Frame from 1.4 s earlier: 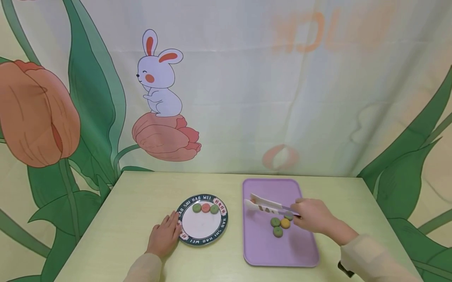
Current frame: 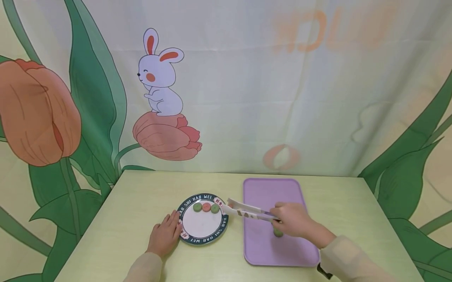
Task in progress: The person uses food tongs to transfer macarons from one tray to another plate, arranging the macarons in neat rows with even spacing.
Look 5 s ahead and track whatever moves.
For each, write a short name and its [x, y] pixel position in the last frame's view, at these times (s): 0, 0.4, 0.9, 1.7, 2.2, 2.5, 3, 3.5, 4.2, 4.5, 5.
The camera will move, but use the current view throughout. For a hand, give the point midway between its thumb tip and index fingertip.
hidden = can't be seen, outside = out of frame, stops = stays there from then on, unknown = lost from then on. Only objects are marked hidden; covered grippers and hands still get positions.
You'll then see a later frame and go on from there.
white food tongs: [253, 212] [245, 216] [241, 216] [238, 218] [236, 219] [236, 219] [236, 220] [236, 221] [240, 222] [244, 221] [250, 223]
salmon-pink macaron: [230, 204] [223, 209] [220, 211] [217, 213] [215, 214] [215, 214] [214, 216] stops
right hand: [264, 212] [259, 214] [255, 215] [250, 216] [248, 216] [248, 216] [247, 217] [248, 218] [253, 218] [258, 217] [264, 218]

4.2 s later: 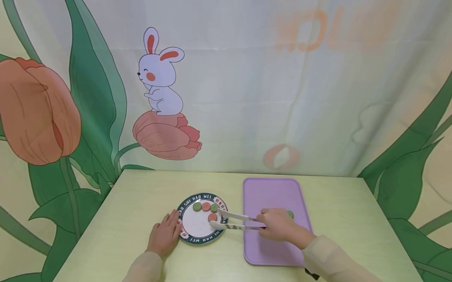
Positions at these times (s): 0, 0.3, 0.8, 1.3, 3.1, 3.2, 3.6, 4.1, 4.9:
white food tongs: [240, 222] [244, 221] [249, 223] [254, 224] [281, 222] [283, 221] [286, 221] [291, 221] [295, 221]
right hand: [253, 218] [258, 217] [264, 218] [267, 220] [292, 218] [294, 218] [297, 218] [300, 218] [304, 218]

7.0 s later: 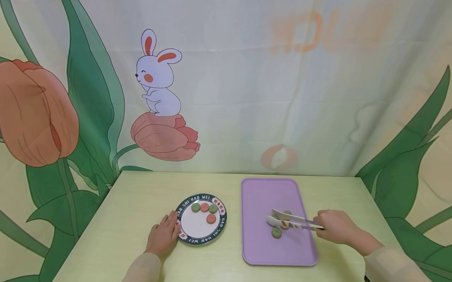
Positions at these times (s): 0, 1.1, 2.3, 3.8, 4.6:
white food tongs: [297, 222] [296, 217] [283, 211] [260, 207] [249, 208]
green macaron: [275, 218] [275, 212] [262, 204] [237, 202] [227, 204]
right hand: [304, 220] [304, 215] [293, 209] [271, 206] [261, 206]

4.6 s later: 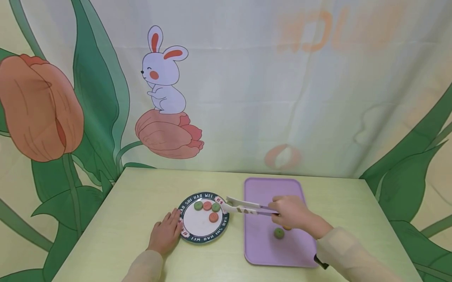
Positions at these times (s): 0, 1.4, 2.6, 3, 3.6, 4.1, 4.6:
white food tongs: [252, 208] [234, 211] [225, 213] stops
green macaron: [230, 203] [214, 207] [207, 210] stops
right hand: [265, 206] [249, 208] [240, 208] stops

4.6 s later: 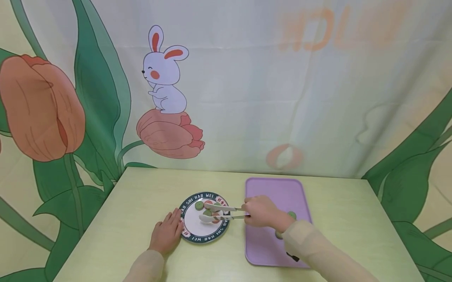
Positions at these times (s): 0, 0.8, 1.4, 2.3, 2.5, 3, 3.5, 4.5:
white food tongs: [226, 213] [232, 217] [239, 219] [251, 222] [254, 222] [262, 224] [271, 224] [285, 228]
right hand: [242, 207] [248, 210] [255, 212] [268, 214] [270, 215] [274, 218] [283, 218] [297, 223]

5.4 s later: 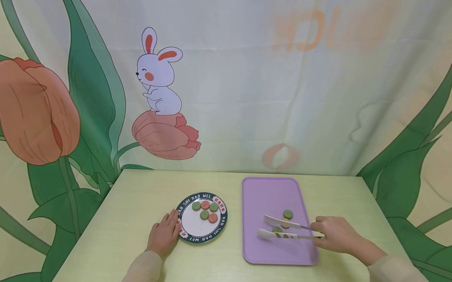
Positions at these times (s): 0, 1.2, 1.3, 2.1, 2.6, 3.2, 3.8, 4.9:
white food tongs: [290, 230] [299, 233] [299, 233] [301, 234] [301, 233] [300, 230] [297, 223] [280, 215]
green macaron: [277, 231] [277, 231] [277, 231] [277, 231] [277, 229] [275, 225] [272, 217] [256, 209]
right hand: [300, 225] [308, 229] [308, 229] [311, 229] [312, 229] [309, 227] [306, 221] [292, 213]

